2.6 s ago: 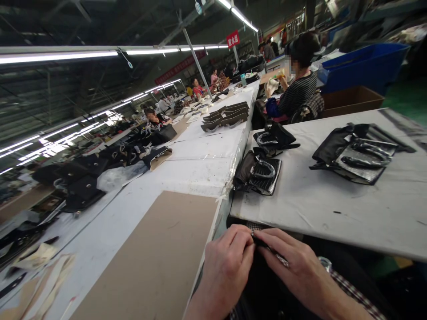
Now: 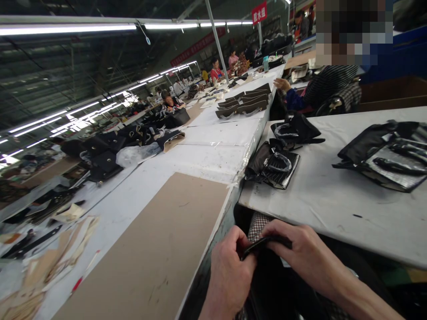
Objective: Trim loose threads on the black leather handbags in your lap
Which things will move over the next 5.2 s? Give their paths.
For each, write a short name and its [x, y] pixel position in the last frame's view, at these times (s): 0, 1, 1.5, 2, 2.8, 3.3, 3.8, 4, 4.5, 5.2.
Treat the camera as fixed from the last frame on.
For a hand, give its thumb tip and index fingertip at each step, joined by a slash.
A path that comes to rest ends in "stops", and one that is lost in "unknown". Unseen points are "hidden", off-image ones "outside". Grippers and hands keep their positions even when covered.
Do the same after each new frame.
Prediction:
black leather handbag: [270, 284] [277, 289] [273, 292] [276, 279] [272, 272] [273, 283] [272, 288] [272, 289] [279, 287] [290, 284]
left hand: [253, 251]/[247, 256] [255, 253]/[258, 262] [252, 258]/[257, 259] [264, 245]/[260, 252] [268, 235]/[273, 243] [265, 243]/[271, 240] [264, 242]/[271, 239] [255, 258]/[253, 236] [248, 254]/[249, 266] [264, 250]/[267, 250]
right hand: [269, 242]/[263, 243] [268, 245]/[260, 237] [264, 243]/[260, 244] [268, 239]/[262, 236] [288, 249]/[278, 237] [292, 256]/[274, 251] [285, 253]/[271, 245] [286, 250]/[275, 238] [287, 248]/[278, 237] [278, 242]/[266, 234]

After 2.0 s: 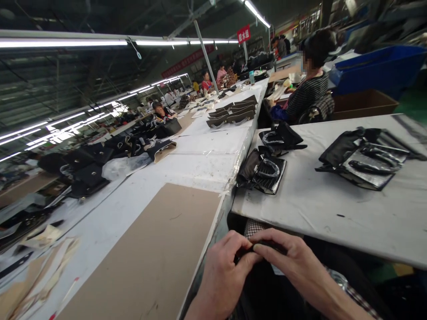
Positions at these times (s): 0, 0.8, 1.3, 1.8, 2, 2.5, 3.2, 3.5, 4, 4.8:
black leather handbag: [266, 286] [262, 280] [262, 291] [262, 296] [263, 298] [269, 295] [279, 290] [271, 292] [273, 298] [275, 298]
left hand: [253, 252]/[251, 260] [257, 242]/[262, 250] [254, 250]/[260, 247] [254, 249]/[260, 246] [245, 267]/[243, 245] [239, 264]/[240, 277] [254, 258]/[256, 258] [257, 253]/[264, 255] [260, 251]/[263, 262] [249, 260]/[254, 263]
right hand: [257, 246]/[252, 243] [276, 254]/[267, 243] [278, 261]/[262, 258] [273, 259]/[260, 252] [274, 256]/[264, 245] [276, 253]/[266, 243] [267, 248]/[256, 241] [268, 252]/[256, 245] [270, 254]/[258, 246] [267, 255]/[254, 245]

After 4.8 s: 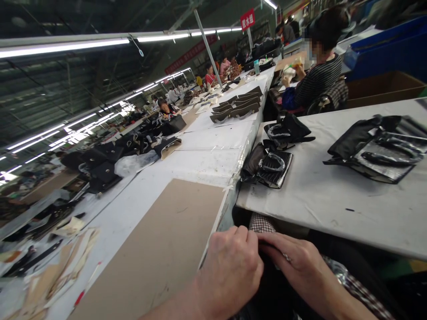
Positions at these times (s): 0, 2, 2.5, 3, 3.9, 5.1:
black leather handbag: [274, 286] [290, 284] [255, 284] [271, 279] [273, 286] [269, 291]
left hand: [250, 251]/[254, 253] [255, 278]/[258, 270] [239, 275]/[240, 236] unknown

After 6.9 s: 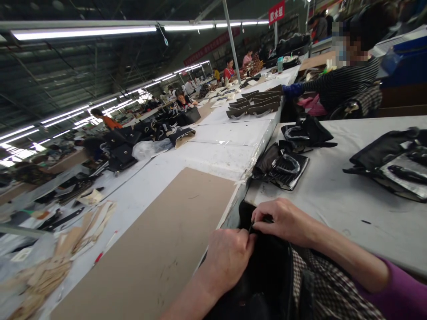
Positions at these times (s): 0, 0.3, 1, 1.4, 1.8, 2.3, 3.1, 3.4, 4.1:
black leather handbag: [270, 274] [271, 278] [275, 267] [273, 268] [273, 273] [269, 268] [250, 227] [256, 236] [272, 266]
left hand: [250, 236]/[246, 250] [242, 263]/[237, 293] [248, 244]/[253, 243] [246, 242]/[249, 247] [246, 243]/[250, 246] [250, 239]/[256, 231] unknown
right hand: [257, 224]/[258, 228] [256, 230]/[256, 234] [261, 236]/[261, 242] [269, 236]/[273, 242] [265, 236]/[262, 237] [265, 226]/[262, 235] [265, 224]/[261, 230] unknown

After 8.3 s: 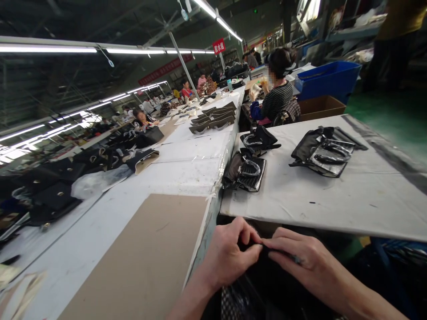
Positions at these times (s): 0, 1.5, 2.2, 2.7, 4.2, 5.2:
black leather handbag: [264, 286] [251, 280] [251, 286] [245, 291] [242, 302] [246, 304]
left hand: [256, 247]/[247, 248] [235, 248]/[240, 252] [235, 247]/[229, 251] [226, 262]/[221, 253] [206, 269]/[218, 279] [212, 271]/[216, 250]
right hand: [272, 253]/[261, 254] [253, 245]/[245, 244] [246, 249]/[243, 256] [237, 250]/[235, 256] [223, 255]/[219, 263] [252, 256]/[237, 263]

